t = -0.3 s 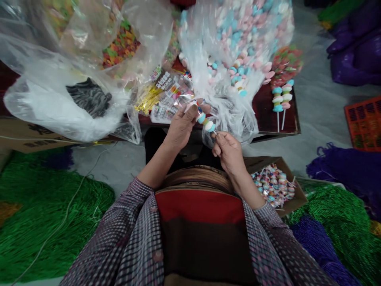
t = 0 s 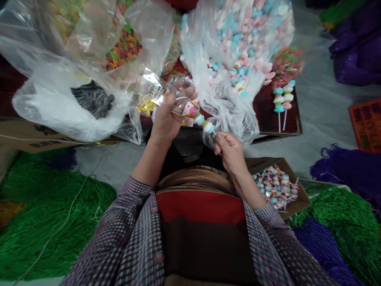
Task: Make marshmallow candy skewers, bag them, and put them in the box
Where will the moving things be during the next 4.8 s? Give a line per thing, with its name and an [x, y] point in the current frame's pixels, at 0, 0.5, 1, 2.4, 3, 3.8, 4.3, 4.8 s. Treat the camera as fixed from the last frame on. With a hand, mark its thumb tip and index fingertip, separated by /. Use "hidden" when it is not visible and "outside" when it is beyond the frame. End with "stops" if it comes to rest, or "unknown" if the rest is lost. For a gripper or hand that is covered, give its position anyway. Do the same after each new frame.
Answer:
pastel marshmallow skewer: [201, 121] [200, 121] [196, 123] [225, 90] [219, 124] [219, 125] [219, 126] [216, 128]
clear printed candy wrapper: [167, 95] [168, 97] [181, 107] [191, 112] [187, 108] [189, 111] [193, 115] [195, 117]
left hand: [173, 88]/[180, 78] [174, 90]/[183, 87] [181, 92]/[190, 92] [173, 94]/[181, 109] [169, 90]/[180, 105] [171, 90]/[180, 102] [180, 93]/[185, 108] [183, 95]/[186, 109]
right hand: [217, 134]/[213, 137] [216, 135]/[211, 142] [208, 138]/[205, 139] [224, 111]/[217, 122] [230, 143]/[223, 149] [237, 139]/[235, 141] [233, 139]/[231, 142] [230, 139]/[228, 141]

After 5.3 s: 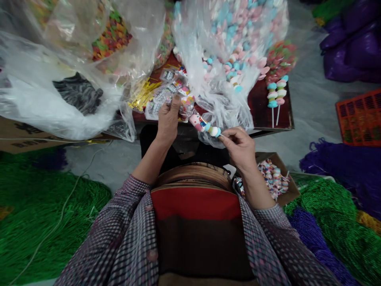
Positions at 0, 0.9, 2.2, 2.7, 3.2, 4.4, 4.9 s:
pastel marshmallow skewer: [207, 127] [199, 115] [191, 107] [189, 104] [194, 101] [187, 96] [198, 101]
clear printed candy wrapper: [188, 113] [184, 99] [179, 89] [184, 97] [191, 96] [185, 94] [198, 97]
left hand: [175, 88]/[178, 100] [198, 96]/[199, 101] [192, 92]/[197, 97] [189, 93]/[193, 88] [201, 107]/[204, 109] [208, 111]/[209, 103] [205, 123]/[202, 127]
right hand: [219, 135]/[220, 136] [209, 131]/[207, 131] [204, 131]/[201, 134] [206, 129]/[198, 132] [202, 126]/[198, 132] [201, 124]/[197, 136] [218, 110]/[211, 110]

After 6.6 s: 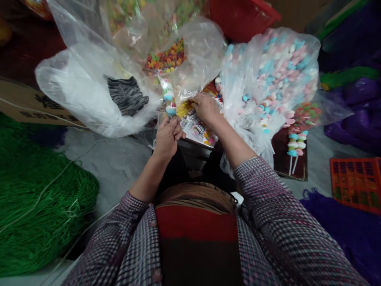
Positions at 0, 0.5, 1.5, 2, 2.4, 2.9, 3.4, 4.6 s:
pastel marshmallow skewer: [168, 98] [172, 102] [202, 109] [211, 111] [217, 114] [233, 130] [231, 127] [236, 130]
clear printed candy wrapper: [168, 95] [171, 99] [203, 106] [211, 109] [218, 111] [236, 128] [233, 124] [235, 128]
gold twist tie: hidden [194, 100] [205, 122] [207, 128] [210, 130] [219, 141] [219, 141] [226, 136]
left hand: [178, 112]/[177, 121] [179, 116]/[180, 122] [203, 126]/[200, 130] unknown
right hand: [192, 103]/[188, 104] [200, 99]/[196, 104] [208, 122]/[206, 125] [210, 132]/[205, 133] [212, 133]/[209, 135] [215, 143]/[219, 141] [217, 140]/[219, 143] [232, 128]/[230, 134]

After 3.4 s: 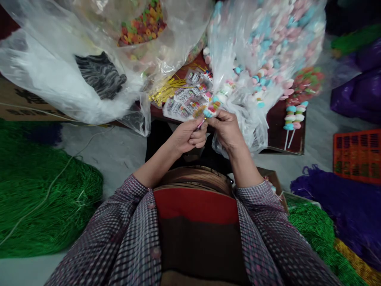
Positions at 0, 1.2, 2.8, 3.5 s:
pastel marshmallow skewer: [218, 101] [221, 104] [280, 191] [270, 196]
clear printed candy wrapper: [220, 98] [221, 101] [279, 189] [269, 195]
gold twist tie: [206, 118] [209, 110] hidden hidden
left hand: [202, 115]/[202, 128] [198, 89]/[206, 123] [218, 114]/[229, 106] [200, 108]/[204, 101]
right hand: [203, 117]/[207, 121] [216, 102]/[216, 108] [269, 187]/[269, 189] [268, 199]/[267, 196]

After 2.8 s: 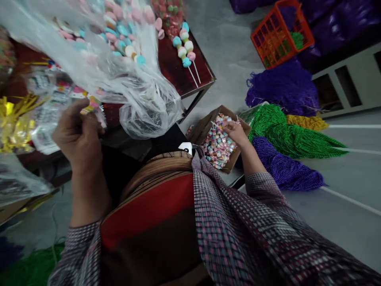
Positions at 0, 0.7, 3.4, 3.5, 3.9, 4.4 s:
pastel marshmallow skewer: [226, 124] [231, 129] [215, 134] [217, 133] [241, 126] [241, 129]
clear printed candy wrapper: [225, 123] [230, 129] [215, 133] [216, 132] [241, 126] [241, 130]
right hand: [219, 127]/[221, 128] [231, 132]/[231, 130] [209, 137]/[208, 136] [212, 134]/[211, 134] [233, 131]/[235, 124] [223, 99]/[219, 94]

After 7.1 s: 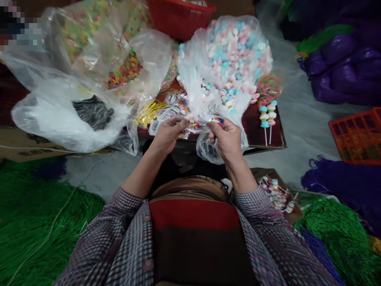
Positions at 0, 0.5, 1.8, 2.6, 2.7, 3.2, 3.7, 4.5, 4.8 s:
clear printed candy wrapper: [200, 123] [199, 129] [210, 136] [210, 138] [210, 137] [210, 138] [211, 141] [212, 147] [215, 135]
left hand: [189, 120]/[186, 122] [185, 120]/[181, 128] [197, 131]/[199, 131] [198, 132]/[199, 132] [198, 130]/[198, 131] [198, 132]/[198, 132] [201, 135]/[200, 134] [204, 141]/[204, 142] [197, 131]/[196, 133]
right hand: [207, 119]/[210, 129] [212, 122]/[212, 135] [226, 137]/[221, 133] [226, 142]/[220, 139] [224, 144]/[219, 139] [224, 140]/[219, 139] [221, 142]/[217, 141] [209, 149]/[206, 143] [238, 130]/[232, 140]

